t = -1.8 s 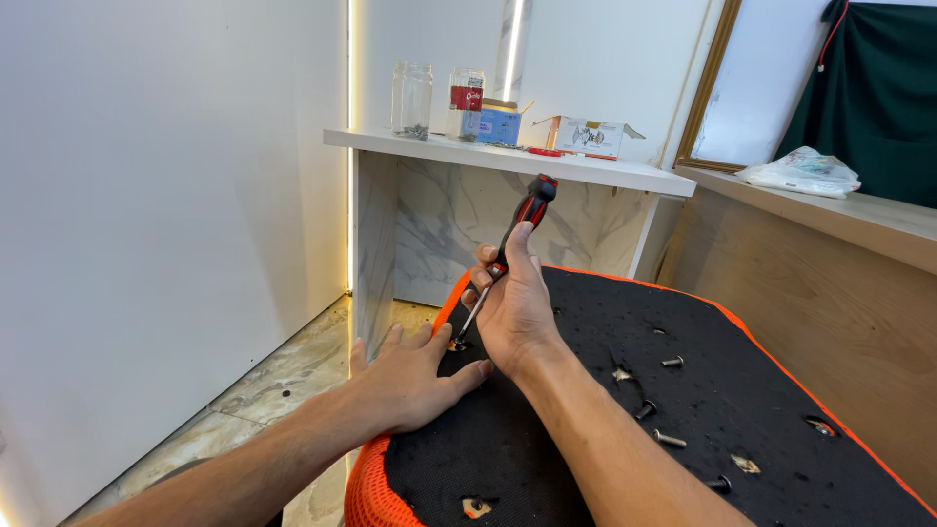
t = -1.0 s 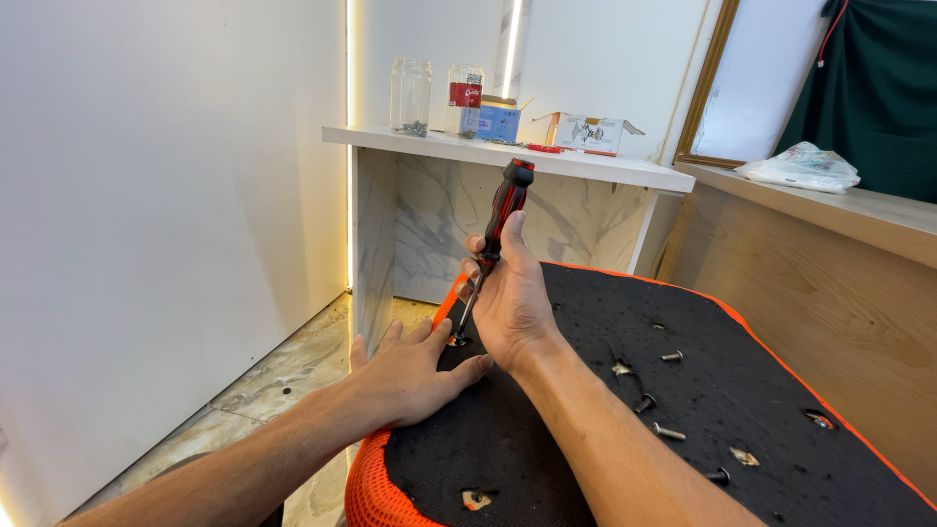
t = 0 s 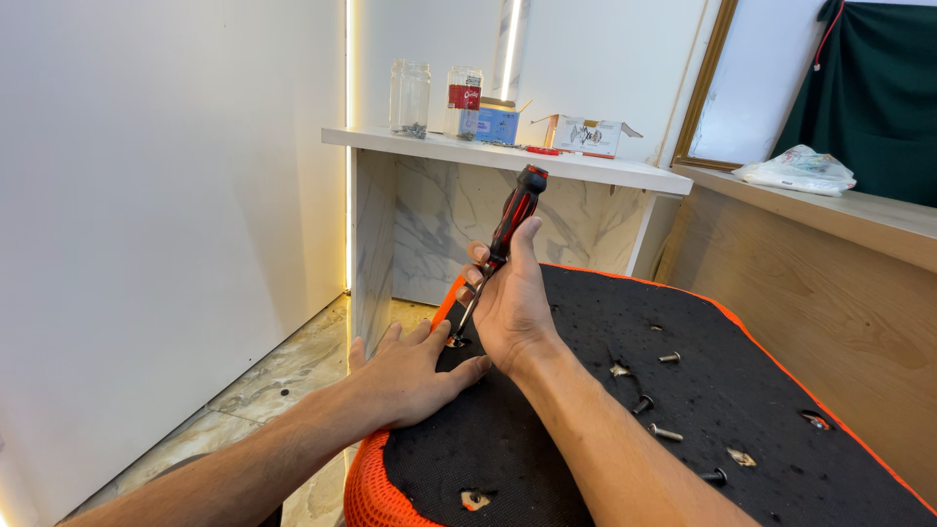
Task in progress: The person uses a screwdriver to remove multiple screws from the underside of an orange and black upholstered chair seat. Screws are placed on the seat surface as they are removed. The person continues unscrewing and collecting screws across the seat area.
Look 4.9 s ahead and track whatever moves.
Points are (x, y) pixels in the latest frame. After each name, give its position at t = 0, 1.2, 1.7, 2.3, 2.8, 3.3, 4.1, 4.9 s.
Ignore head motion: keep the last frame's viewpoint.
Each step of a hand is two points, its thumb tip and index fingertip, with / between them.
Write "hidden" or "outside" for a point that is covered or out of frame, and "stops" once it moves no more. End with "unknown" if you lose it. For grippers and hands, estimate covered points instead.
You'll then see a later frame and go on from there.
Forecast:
right hand: (541, 219)/(499, 244) (539, 223)/(489, 242) (533, 221)/(497, 241) (532, 217)/(479, 236) (531, 221)/(505, 238) (538, 213)/(509, 230) (549, 207)/(493, 229) (549, 212)/(495, 236)

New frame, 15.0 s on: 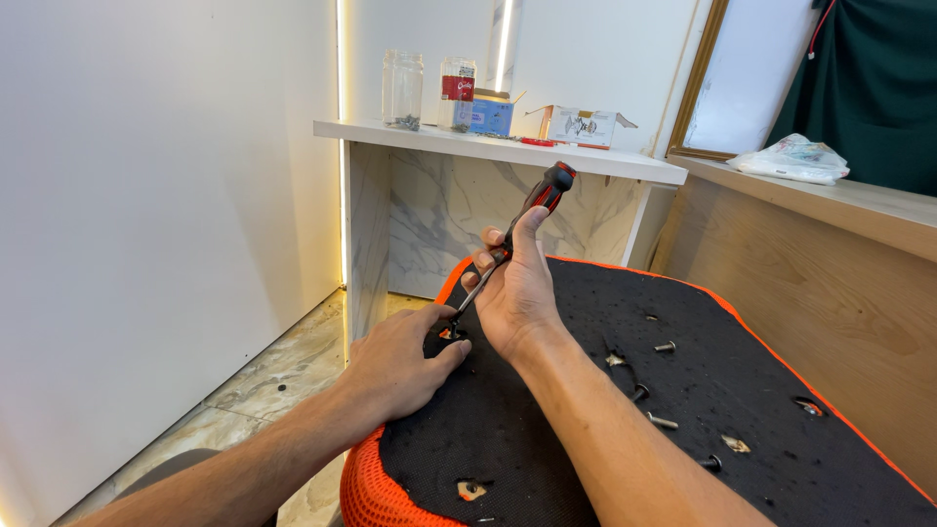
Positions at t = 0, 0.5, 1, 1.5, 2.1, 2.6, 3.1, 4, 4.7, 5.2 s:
left hand: (466, 347)/(444, 311) (465, 348)/(444, 312) (467, 348)/(441, 314) (466, 351)/(439, 322) (465, 349)/(439, 334) (466, 349)/(438, 336) (462, 348)/(450, 345) (451, 339)/(439, 305) (451, 339)/(446, 313) (454, 343)/(444, 313)
right hand: (548, 208)/(510, 227) (557, 210)/(514, 228) (580, 216)/(522, 226) (567, 204)/(508, 222) (558, 204)/(507, 227) (559, 204)/(498, 227) (561, 204)/(508, 232) (565, 197)/(508, 220) (553, 205)/(511, 228) (561, 203)/(500, 221)

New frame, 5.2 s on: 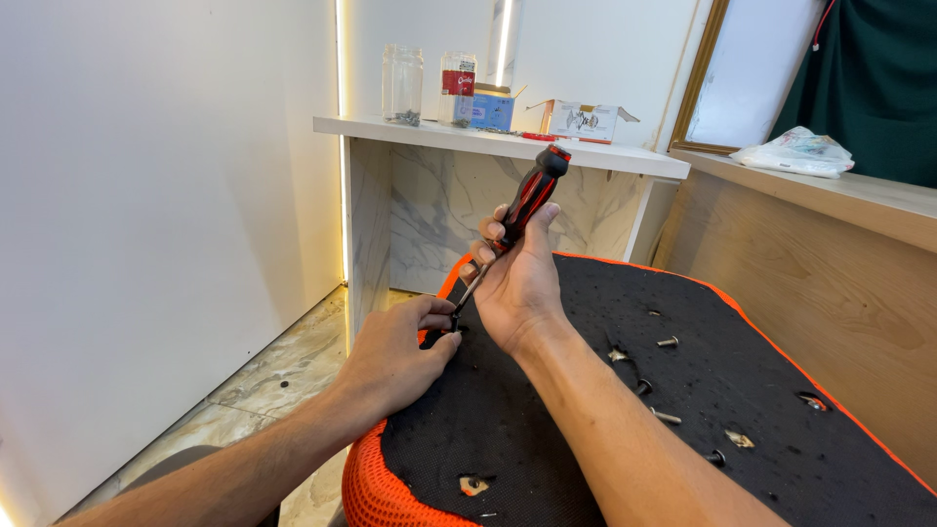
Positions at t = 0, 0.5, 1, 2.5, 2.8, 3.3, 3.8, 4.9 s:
left hand: (454, 338)/(445, 308) (455, 338)/(446, 306) (455, 339)/(438, 301) (463, 342)/(447, 321) (466, 343)/(447, 323) (466, 346)/(448, 330) (465, 344)/(445, 324) (466, 343)/(444, 321)

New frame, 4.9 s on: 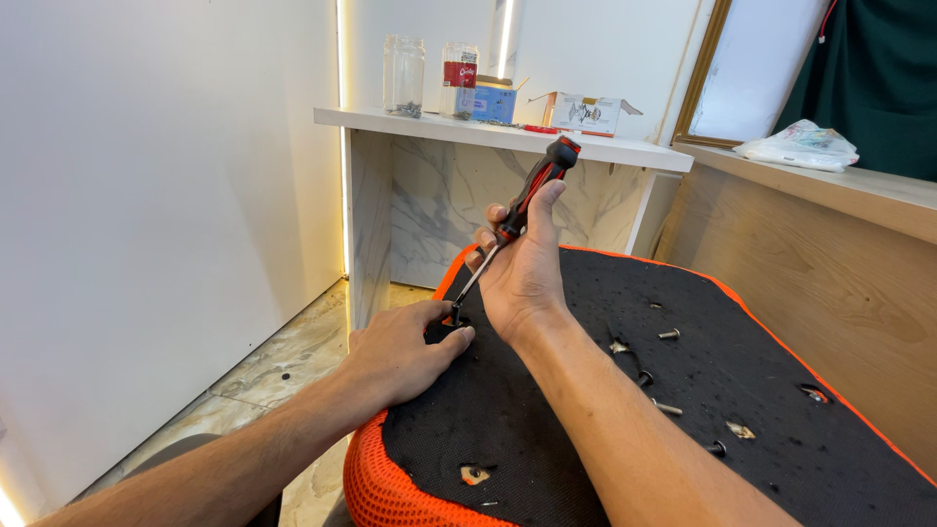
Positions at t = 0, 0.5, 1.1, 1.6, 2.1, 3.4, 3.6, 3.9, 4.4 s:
left hand: (468, 335)/(446, 313) (467, 339)/(450, 298) (468, 338)/(449, 298) (468, 338)/(449, 298) (468, 337)/(446, 316) (469, 334)/(450, 320) (469, 335)/(451, 321) (469, 335)/(448, 313) (464, 334)/(452, 293)
right hand: (567, 186)/(516, 205) (566, 184)/(505, 204) (577, 191)/(516, 213) (558, 182)/(504, 207) (560, 176)/(495, 201) (571, 180)/(508, 199) (560, 179)/(507, 200) (574, 184)/(522, 209) (575, 182)/(521, 200)

